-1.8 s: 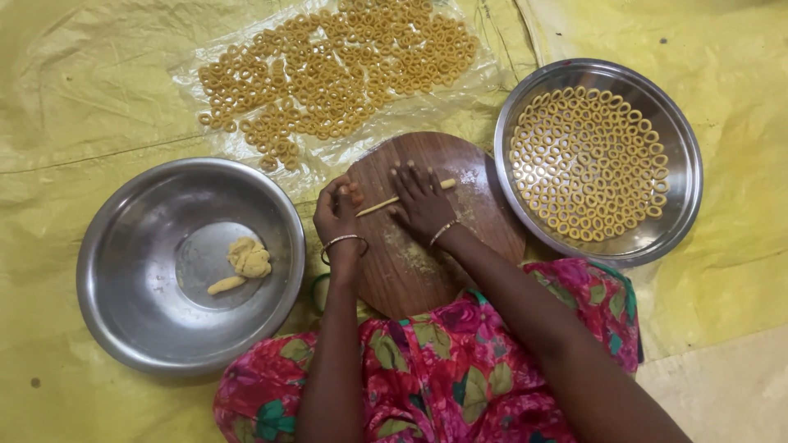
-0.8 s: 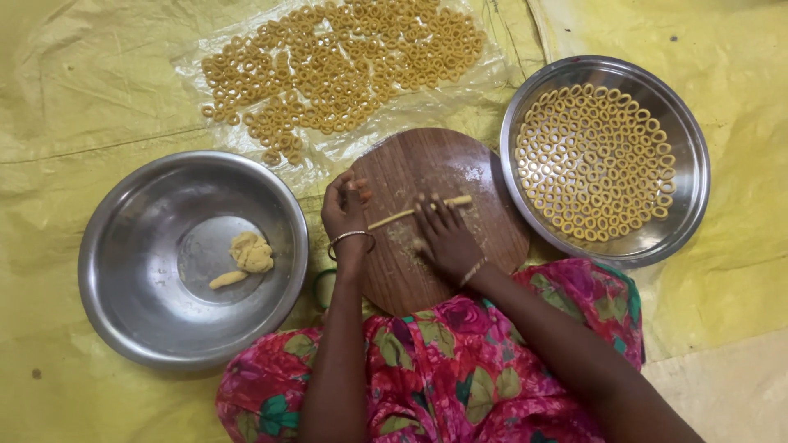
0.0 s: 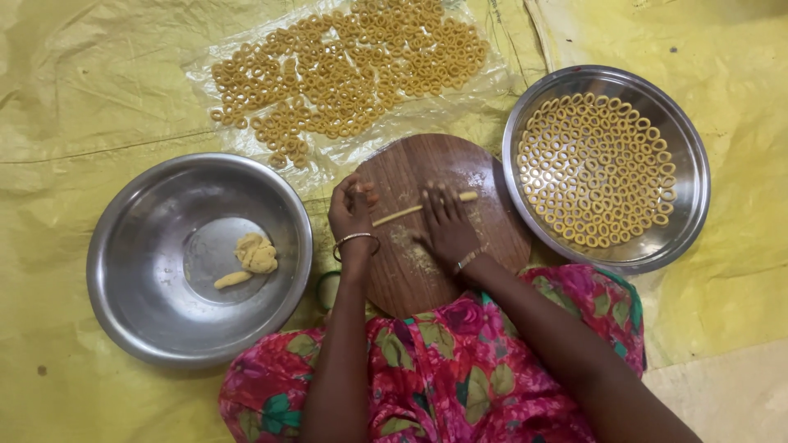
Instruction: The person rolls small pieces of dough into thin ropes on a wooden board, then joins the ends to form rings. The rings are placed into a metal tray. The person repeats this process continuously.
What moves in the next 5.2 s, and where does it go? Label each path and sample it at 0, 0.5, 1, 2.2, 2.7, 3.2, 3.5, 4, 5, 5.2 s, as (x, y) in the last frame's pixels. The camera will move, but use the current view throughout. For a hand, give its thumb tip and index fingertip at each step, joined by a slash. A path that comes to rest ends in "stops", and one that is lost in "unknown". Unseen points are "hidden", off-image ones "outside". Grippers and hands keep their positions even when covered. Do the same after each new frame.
long thin dough rope: (421, 207) (426, 216) (426, 215) (433, 219) (425, 202) (423, 185) (430, 195) (432, 199) (440, 196) (439, 194)
left hand: (358, 187)/(358, 178) (360, 187)/(359, 178) (356, 189)/(356, 180) (357, 190)/(358, 182) (356, 191)/(356, 184) (356, 191)/(357, 183) (357, 192)/(358, 183) (368, 211)/(366, 190) (405, 208)/(408, 213) (410, 211)/(407, 212)
right hand: (414, 233)/(426, 193) (424, 254)/(431, 212) (427, 252)/(436, 212) (443, 255)/(449, 214) (451, 188)/(450, 175) (429, 199)/(437, 164) (439, 219)/(447, 182) (478, 194)/(474, 198) (428, 236)/(428, 225) (436, 235)/(430, 225)

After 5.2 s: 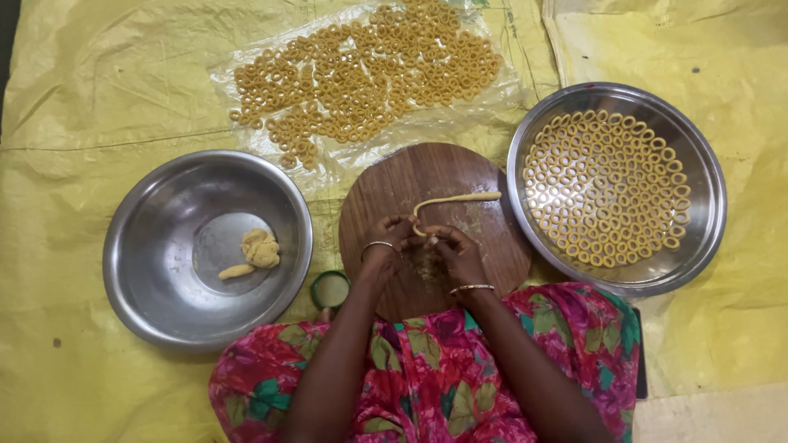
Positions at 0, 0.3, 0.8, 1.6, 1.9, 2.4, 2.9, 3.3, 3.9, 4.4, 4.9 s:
small dough ring: hidden hidden hidden hidden hidden hidden hidden hidden (420, 224) (418, 223) (391, 214)
left hand: (410, 216)/(409, 217) (410, 214)/(412, 214) (417, 216)/(416, 215) (417, 227)/(415, 217) (402, 211)/(399, 205) (408, 211)/(407, 207) (410, 208)/(411, 206) (413, 215)/(412, 214) (411, 214)/(410, 207) (410, 215)/(407, 207) (389, 210)/(388, 206)
right hand: (432, 240)/(428, 230) (433, 222)/(435, 209) (429, 221)/(425, 216) (425, 232)/(424, 221) (427, 226)/(430, 213) (426, 216)/(426, 206) (423, 219)/(424, 212) (427, 217)/(424, 212) (431, 215)/(426, 207) (428, 214)/(425, 207) (426, 221)/(430, 214)

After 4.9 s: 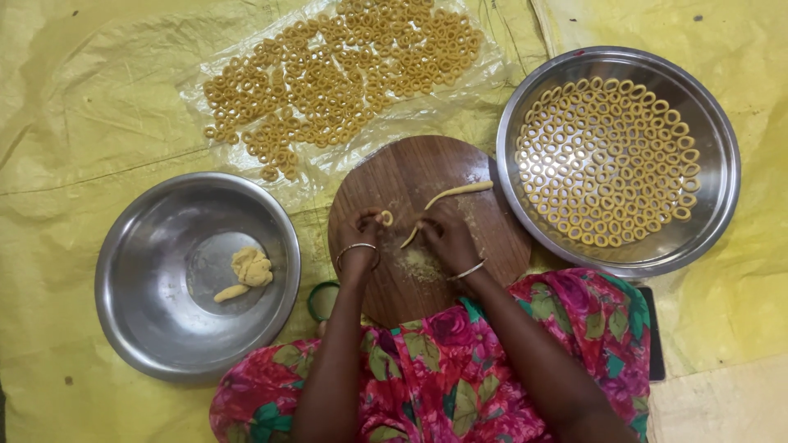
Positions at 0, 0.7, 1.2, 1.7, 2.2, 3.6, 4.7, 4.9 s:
long thin dough rope: (435, 198) (438, 199) (440, 197) (447, 195) (466, 189) (455, 194) stops
left hand: (382, 215)/(381, 210) (391, 218)/(390, 219) (424, 216)/(423, 213) (420, 209)/(422, 208) (424, 213)/(425, 211) (416, 215)/(419, 212) (418, 216)/(418, 206) (414, 212)/(414, 204)
right hand: (419, 225)/(422, 217) (424, 225)/(426, 218) (441, 231)/(439, 228) (435, 215)/(435, 211) (440, 217)/(434, 204) (434, 220)/(432, 213) (437, 215)/(433, 204) (442, 212)/(435, 206)

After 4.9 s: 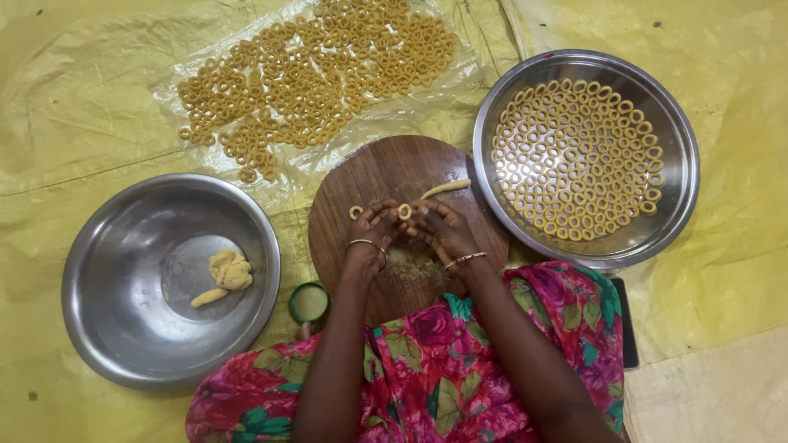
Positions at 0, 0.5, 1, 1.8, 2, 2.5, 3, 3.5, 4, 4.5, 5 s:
small dough ring: (356, 213) (356, 213) (356, 213) (360, 213) (362, 213) (365, 213) (406, 209) (526, 177) hidden hidden hidden
small dough ring: (404, 212) (422, 193) (523, 177) (516, 177) (515, 176) hidden hidden hidden hidden hidden hidden
left hand: (394, 211)/(394, 204) (403, 208)/(394, 189) (393, 202)/(389, 192) (389, 196)/(385, 186) (376, 192)/(371, 183) (361, 218)/(360, 207) (399, 208)/(394, 199) (397, 198)/(394, 188) (398, 199)/(395, 193) (402, 204)/(397, 196) (418, 223)/(410, 213)
right hand: (422, 211)/(415, 206) (428, 199)/(435, 193) (511, 169)/(512, 169) (506, 170)/(508, 172) (506, 170)/(509, 170) (510, 162)/(511, 159) (422, 207)/(417, 202) (512, 175)/(515, 174) (513, 183)/(515, 184) (518, 178)/(517, 184) (457, 191)/(455, 179)

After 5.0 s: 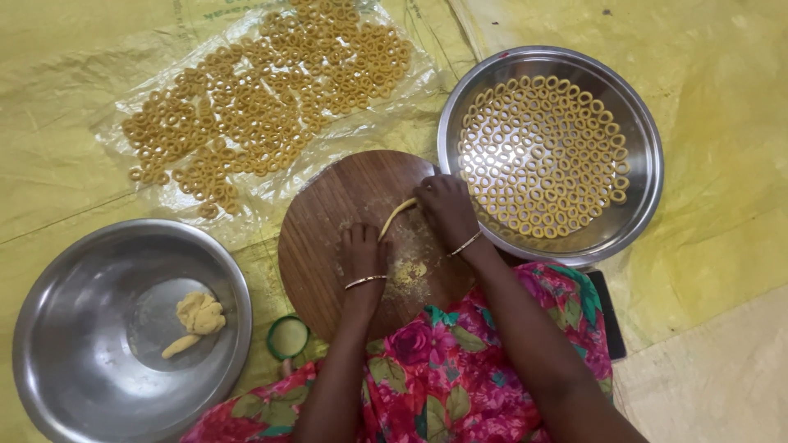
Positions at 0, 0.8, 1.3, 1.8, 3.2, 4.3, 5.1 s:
long thin dough rope: (400, 208) (358, 255) (345, 237) (340, 242) (354, 259) (361, 257) (352, 239)
left hand: (387, 241)/(378, 232) (304, 272)/(302, 264) (289, 290)/(280, 273) (297, 280)/(288, 267) (308, 277)/(300, 264) stops
right hand: (423, 205)/(419, 194) (388, 256)/(379, 237) (341, 255)/(336, 220) (339, 258)/(336, 221) (360, 290)/(359, 251) (373, 288)/(370, 248) (365, 243)/(366, 205)

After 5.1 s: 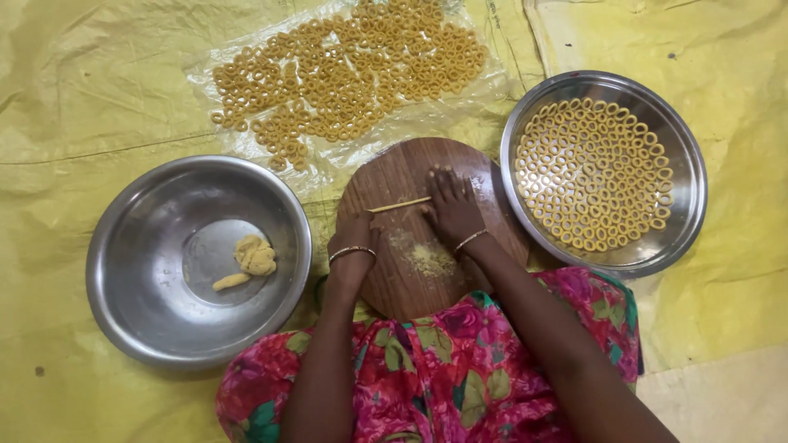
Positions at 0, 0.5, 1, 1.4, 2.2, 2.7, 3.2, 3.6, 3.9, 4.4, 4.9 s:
long thin dough rope: (417, 201) (423, 198) (423, 200) (420, 192) (437, 203) (430, 201) (436, 202) (444, 203) (460, 201) (456, 200) (465, 198)
left hand: (378, 226)/(372, 216) (380, 227)/(373, 216) (379, 226)/(371, 215) (377, 227)/(371, 216) (384, 221)/(384, 206) (398, 217)/(392, 215) (406, 212)/(405, 215) (414, 213)/(413, 211) (413, 209)/(413, 211) (419, 212)/(418, 208) (421, 216)/(419, 214)
right hand: (425, 209)/(432, 175) (432, 201)/(436, 169) (439, 221)/(440, 189) (433, 200)/(437, 168) (466, 216)/(468, 190) (427, 236)/(424, 223) (422, 232)/(421, 220) (440, 219)/(433, 212) (438, 214)/(437, 206) (435, 215)/(430, 208) (441, 214)/(434, 203)

